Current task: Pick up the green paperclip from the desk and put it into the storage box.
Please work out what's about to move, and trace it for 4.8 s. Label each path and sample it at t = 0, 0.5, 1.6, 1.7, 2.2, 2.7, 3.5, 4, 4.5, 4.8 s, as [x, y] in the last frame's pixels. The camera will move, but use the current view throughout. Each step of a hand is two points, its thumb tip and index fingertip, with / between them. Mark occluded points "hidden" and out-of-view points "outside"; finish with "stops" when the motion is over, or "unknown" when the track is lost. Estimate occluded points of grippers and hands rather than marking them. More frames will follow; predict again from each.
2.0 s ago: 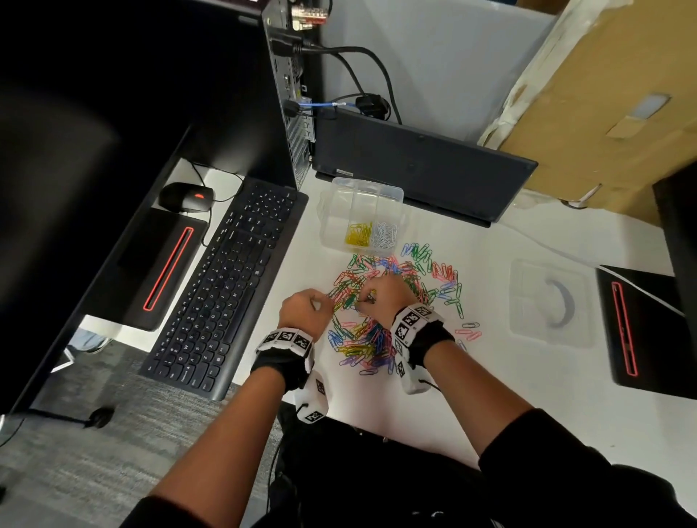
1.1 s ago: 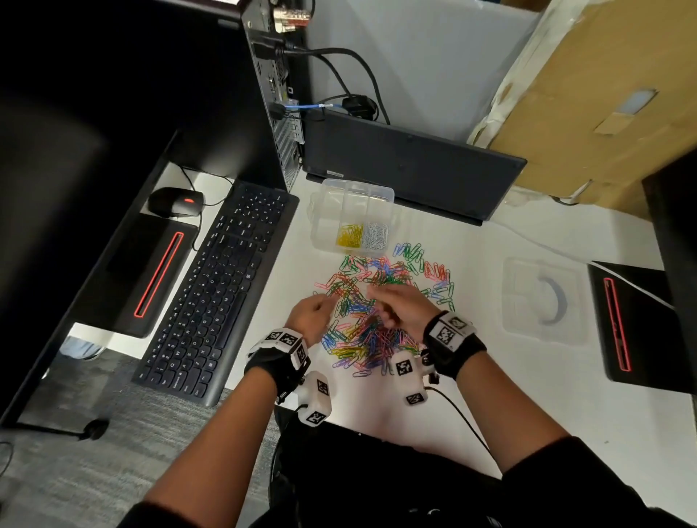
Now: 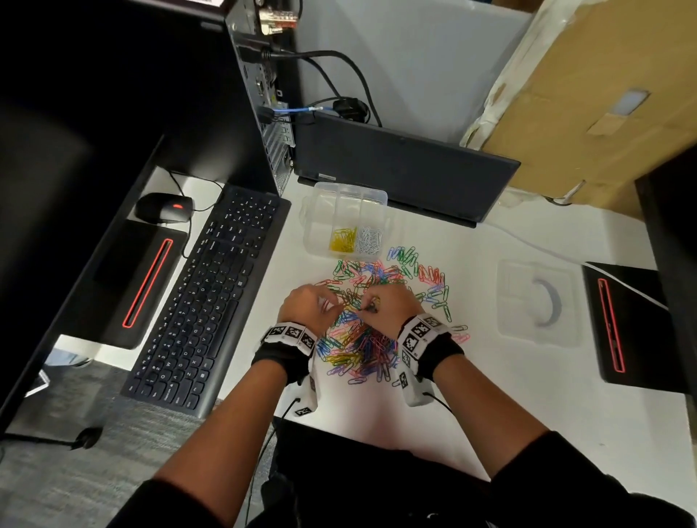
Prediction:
bunch of yellow paperclips: [371, 305] [374, 310] [384, 311] [387, 308] [385, 310] [377, 312] [369, 314] [355, 325] [368, 320] [376, 318]
left hand: [343, 306]/[338, 303] [338, 299]/[332, 302] [347, 317]/[340, 314] [345, 310]/[338, 315] [351, 317]/[345, 316] [350, 322]/[344, 322] [330, 307]/[328, 324] [311, 311]/[318, 323] [320, 314]/[332, 317] [326, 320]/[321, 337]
right hand: [356, 314]/[363, 312] [355, 313]/[364, 317] [366, 314]/[370, 320] [368, 310]/[371, 318] [378, 298]/[365, 290] [360, 316]/[362, 318] [367, 306]/[353, 299] [342, 335]/[343, 332] [348, 322]/[350, 328] [377, 312]/[368, 305]

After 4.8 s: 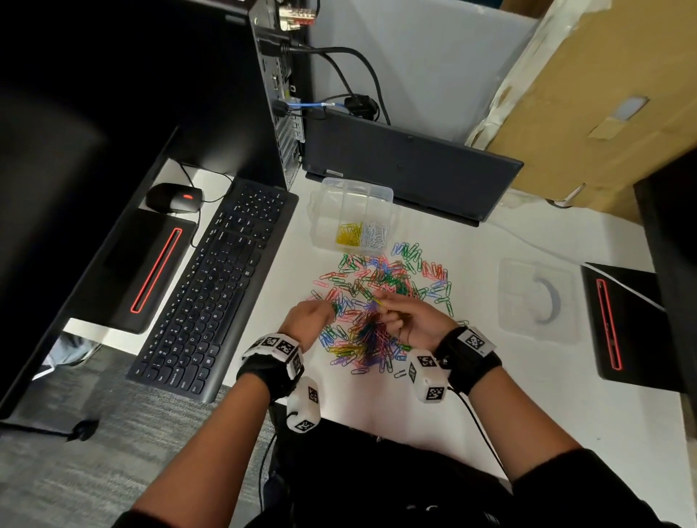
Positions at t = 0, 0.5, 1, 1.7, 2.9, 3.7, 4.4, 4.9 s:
bunch of yellow paperclips: [381, 308] hidden hidden [371, 323] hidden [371, 228] [346, 231] [350, 232]
bunch of white paperclips: hidden [337, 331] hidden hidden hidden [317, 241] hidden hidden
left hand: [332, 310]/[326, 326] [359, 342]/[352, 343] [338, 315]/[338, 316] [321, 305]/[320, 319] [347, 225]/[356, 222] [334, 242]/[330, 241] [359, 330]/[363, 307] [364, 325]/[363, 320]
right hand: [382, 303]/[373, 296] [368, 309]/[382, 326] [355, 327]/[364, 353] [360, 327]/[364, 331] [385, 255]/[383, 256] [367, 229]/[356, 232] [358, 237]/[343, 234] [419, 334]/[423, 333]

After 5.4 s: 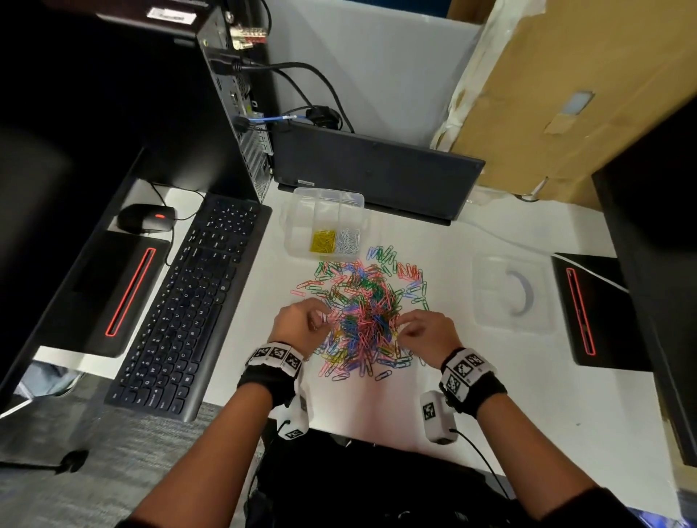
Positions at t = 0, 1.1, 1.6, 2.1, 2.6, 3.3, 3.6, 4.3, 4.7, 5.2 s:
bunch of white paperclips: hidden hidden [327, 327] [328, 331] [326, 331] [322, 332] [320, 346] hidden hidden hidden
left hand: [333, 324]/[330, 319] [322, 322]/[334, 316] [334, 331]/[338, 330] [340, 331]/[339, 333] [326, 316]/[325, 331] [337, 335]/[340, 340] [339, 357]/[334, 354] [338, 332]/[344, 329] [335, 333]/[342, 339] [345, 351]/[338, 351]
right hand: [404, 338]/[396, 333] [400, 333]/[403, 335] [404, 339]/[404, 335] [412, 337]/[415, 338] [411, 328]/[402, 318] [390, 329]/[392, 335] [382, 353]/[386, 350] [397, 336]/[395, 324] [400, 336]/[403, 328] [405, 309]/[416, 328]

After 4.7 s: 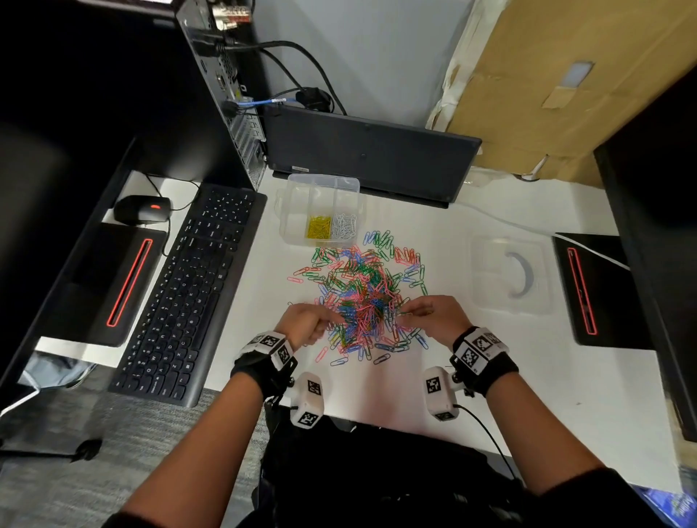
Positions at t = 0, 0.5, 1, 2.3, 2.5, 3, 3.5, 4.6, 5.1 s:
left hand: [333, 318]/[340, 323] [343, 336]/[337, 335] [325, 309]/[316, 329] [341, 323]/[341, 325] [348, 322]/[344, 326] [371, 312]/[368, 319] [378, 320]/[384, 295] [372, 304]/[371, 306] [365, 297]/[368, 289]
right hand: [397, 320]/[401, 312] [402, 292]/[413, 311] [349, 339]/[339, 326] [399, 321]/[399, 322] [378, 322]/[383, 320] [375, 308]/[381, 319] [403, 294]/[403, 298] [405, 322]/[411, 324] [386, 321]/[389, 321]

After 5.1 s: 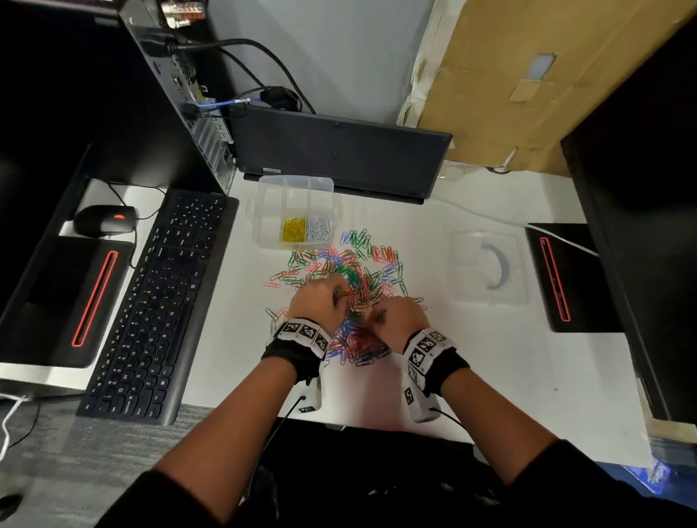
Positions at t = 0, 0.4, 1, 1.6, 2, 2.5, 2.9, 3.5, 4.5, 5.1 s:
left hand: [344, 299]/[346, 290] [365, 298]/[364, 295] [356, 300]/[341, 290] [310, 292]/[311, 291] [313, 294]/[325, 290] [326, 296]/[321, 303] [314, 273]/[311, 295] [370, 332]/[364, 321] [337, 299]/[330, 301] [324, 288]/[338, 292]
right hand: [366, 321]/[368, 322] [373, 323]/[374, 327] [375, 317]/[372, 308] [367, 287]/[358, 290] [353, 298]/[360, 298] [379, 293]/[379, 299] [359, 300]/[361, 304] [389, 287]/[380, 293] [385, 326]/[387, 327] [405, 334]/[406, 334]

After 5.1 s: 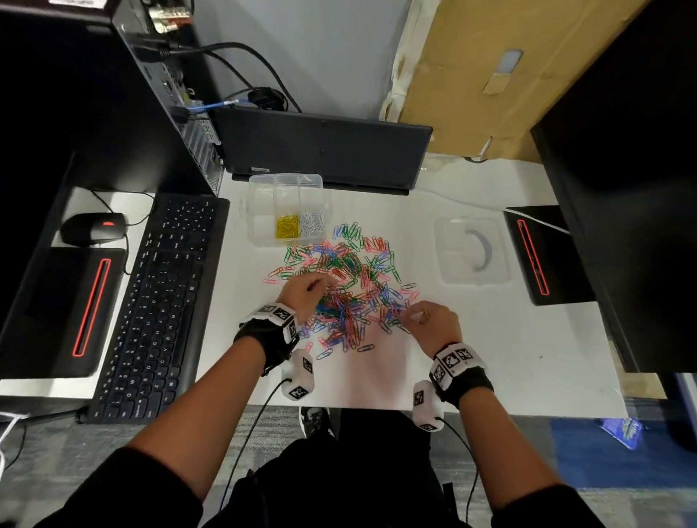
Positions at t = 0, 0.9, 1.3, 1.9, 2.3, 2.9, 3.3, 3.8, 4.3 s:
bunch of white paperclips: hidden hidden hidden hidden [299, 291] [287, 280] hidden hidden hidden
left hand: [323, 280]/[336, 283] [278, 280]/[278, 270] [302, 285]/[301, 271] [312, 283]/[316, 276] [310, 292]/[311, 292] [302, 281]/[297, 278] [300, 288]/[295, 291] [295, 294]/[299, 293] [284, 290]/[281, 292]
right hand: [402, 317]/[404, 317] [317, 291]/[321, 291] [354, 271]/[357, 286] [365, 240]/[356, 240] [354, 243]/[352, 247] [379, 272]/[380, 277] [371, 300]/[381, 305] [374, 312]/[378, 314] [312, 332]/[312, 334]

